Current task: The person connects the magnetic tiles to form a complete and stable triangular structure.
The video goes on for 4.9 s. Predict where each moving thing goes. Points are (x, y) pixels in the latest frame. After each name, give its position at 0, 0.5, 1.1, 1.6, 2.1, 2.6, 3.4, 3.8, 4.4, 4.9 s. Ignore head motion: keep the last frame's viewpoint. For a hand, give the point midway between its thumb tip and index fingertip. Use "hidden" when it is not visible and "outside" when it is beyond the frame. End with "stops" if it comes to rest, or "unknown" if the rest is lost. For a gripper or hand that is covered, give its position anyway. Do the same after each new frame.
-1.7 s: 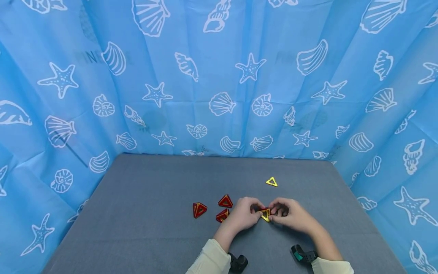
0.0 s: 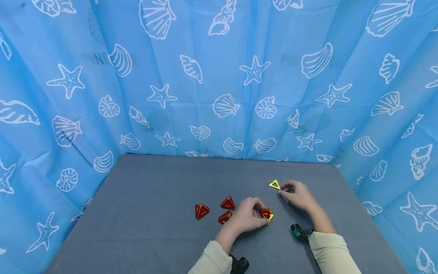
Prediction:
yellow triangular magnetic tile: (274, 185) (274, 184) (275, 185) (279, 188) (281, 194) (284, 199) (281, 204) (281, 207) (277, 212) (273, 213)
right hand: (284, 190) (281, 182) (280, 185) (284, 190) (287, 195) (289, 200) (286, 205) (285, 209) (282, 211) (281, 207)

